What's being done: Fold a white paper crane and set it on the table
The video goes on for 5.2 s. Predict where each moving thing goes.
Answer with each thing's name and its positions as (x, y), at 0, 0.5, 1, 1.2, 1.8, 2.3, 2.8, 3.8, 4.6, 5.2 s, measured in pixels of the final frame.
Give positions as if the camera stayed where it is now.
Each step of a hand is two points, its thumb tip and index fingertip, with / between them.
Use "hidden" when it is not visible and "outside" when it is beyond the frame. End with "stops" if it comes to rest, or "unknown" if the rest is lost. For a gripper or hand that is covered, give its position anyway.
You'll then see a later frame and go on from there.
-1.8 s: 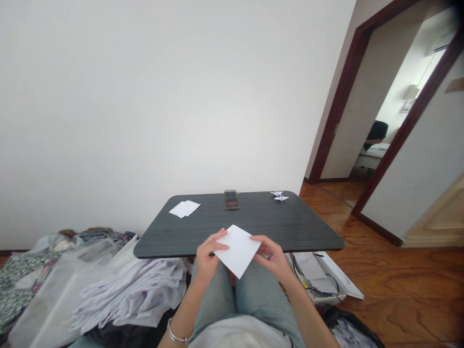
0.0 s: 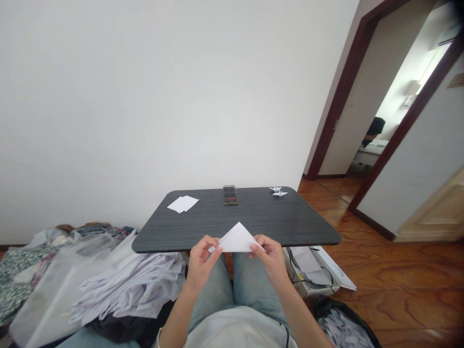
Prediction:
white origami paper sheet: (239, 240) (237, 241) (232, 251) (231, 252) (232, 252) (231, 250) (231, 252) (232, 254) stops
left hand: (221, 247)/(218, 250) (226, 246)/(226, 231) (228, 247)/(227, 233) (228, 247)/(227, 233) (228, 245)/(227, 236) (227, 242)/(223, 235) (229, 243)/(222, 238) (232, 246)/(226, 241) stops
right hand: (251, 245)/(258, 255) (249, 242)/(253, 251) (242, 250)/(247, 257) (242, 250)/(247, 258) (242, 249)/(248, 249) (248, 243)/(249, 248) (247, 242)/(249, 249) (250, 242)/(253, 250) (257, 239)/(256, 244) (264, 235)/(258, 241)

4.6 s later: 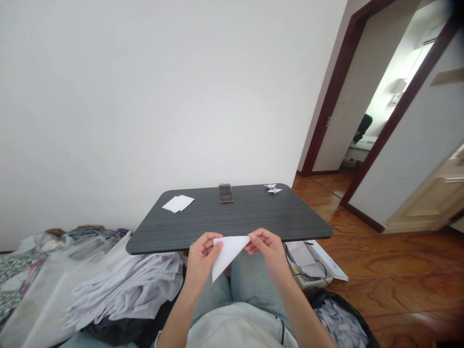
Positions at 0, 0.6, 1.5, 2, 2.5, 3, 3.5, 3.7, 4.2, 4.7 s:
white origami paper sheet: (227, 251) (227, 252) (226, 250) (228, 250) (228, 251) (229, 252) (228, 253) (228, 256) (232, 244) (229, 239)
right hand: (249, 235)/(249, 240) (256, 230)/(252, 237) (255, 230)/(253, 236) (250, 234)/(250, 241) (246, 236)/(248, 245) (247, 234)/(249, 245) (243, 238)/(246, 246) (239, 245)/(241, 250) (240, 242)/(244, 249) (239, 240)/(242, 248)

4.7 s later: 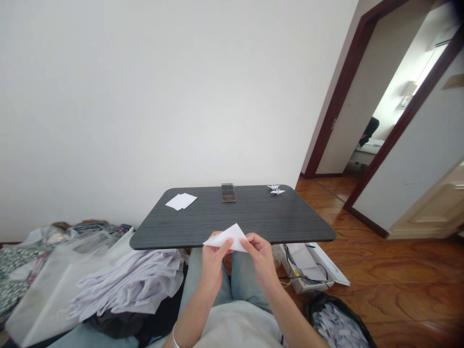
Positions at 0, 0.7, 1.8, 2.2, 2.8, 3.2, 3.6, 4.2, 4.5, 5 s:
white origami paper sheet: (232, 239) (236, 251) stops
left hand: (232, 239)/(227, 236) (239, 246)/(232, 249) (221, 236)/(212, 235) (221, 236)/(214, 234) (216, 230)/(213, 238) (219, 234)/(217, 237) (220, 237)/(218, 238) (219, 237)/(216, 241) (222, 238)/(216, 237) (223, 239)/(217, 238)

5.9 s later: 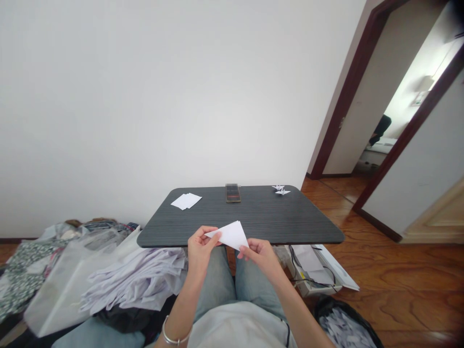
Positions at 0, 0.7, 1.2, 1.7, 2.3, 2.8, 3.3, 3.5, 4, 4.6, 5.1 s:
left hand: (221, 233)/(217, 231) (229, 240)/(226, 226) (226, 236)/(224, 225) (223, 234)/(221, 226) (222, 234)/(220, 227) (228, 238)/(225, 229) (234, 245)/(232, 237) (233, 245)/(233, 239) (231, 243)/(230, 239) (228, 241)/(228, 234) (233, 245)/(233, 240)
right hand: (239, 247)/(239, 254) (245, 238)/(247, 246) (249, 238)/(247, 243) (253, 235)/(247, 236) (251, 235)/(250, 240) (249, 236)/(247, 243) (248, 238)/(246, 244) (248, 237)/(247, 245) (249, 237)/(250, 245) (253, 233)/(251, 240) (248, 238)/(247, 246)

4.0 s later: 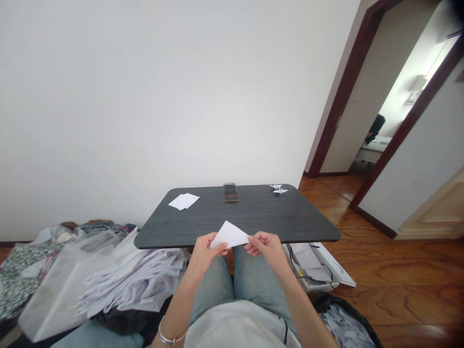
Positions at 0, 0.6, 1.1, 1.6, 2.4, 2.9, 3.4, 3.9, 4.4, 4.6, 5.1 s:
white origami paper sheet: (229, 235) (227, 233) (231, 236) (235, 231) (237, 235) (240, 233) (240, 233) (243, 247) (240, 250) stops
left hand: (230, 243)/(229, 239) (228, 241)/(227, 234) (233, 245)/(232, 240) (226, 238)/(224, 229) (234, 243)/(231, 239) (222, 236)/(219, 232) (224, 234)/(221, 229) (226, 236)/(225, 231) (220, 231)/(219, 227) (221, 230)/(220, 228) (220, 230)/(222, 234)
right hand: (248, 237)/(250, 244) (252, 233)/(250, 240) (247, 238)/(246, 245) (250, 235)/(250, 242) (242, 242)/(242, 247) (246, 238)/(246, 243) (242, 242)/(240, 244) (245, 241)/(250, 249) (244, 240)/(248, 250) stops

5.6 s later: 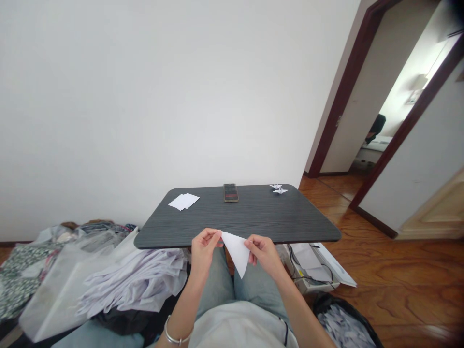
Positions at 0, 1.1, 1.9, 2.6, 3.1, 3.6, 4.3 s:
white origami paper sheet: (237, 250) (234, 248) (233, 244) (236, 237) (242, 231) (247, 225) (248, 225)
left hand: (222, 232)/(221, 234) (226, 233)/(226, 238) (230, 236)/(226, 243) (234, 240)/(230, 251) (234, 241)/(230, 253) (233, 242)/(232, 252) (233, 242)/(231, 248)
right hand: (244, 240)/(247, 251) (242, 241)/(244, 250) (241, 241)/(245, 251) (246, 237)/(248, 247) (251, 234)/(252, 244) (256, 231)/(256, 242) (257, 231)/(257, 241)

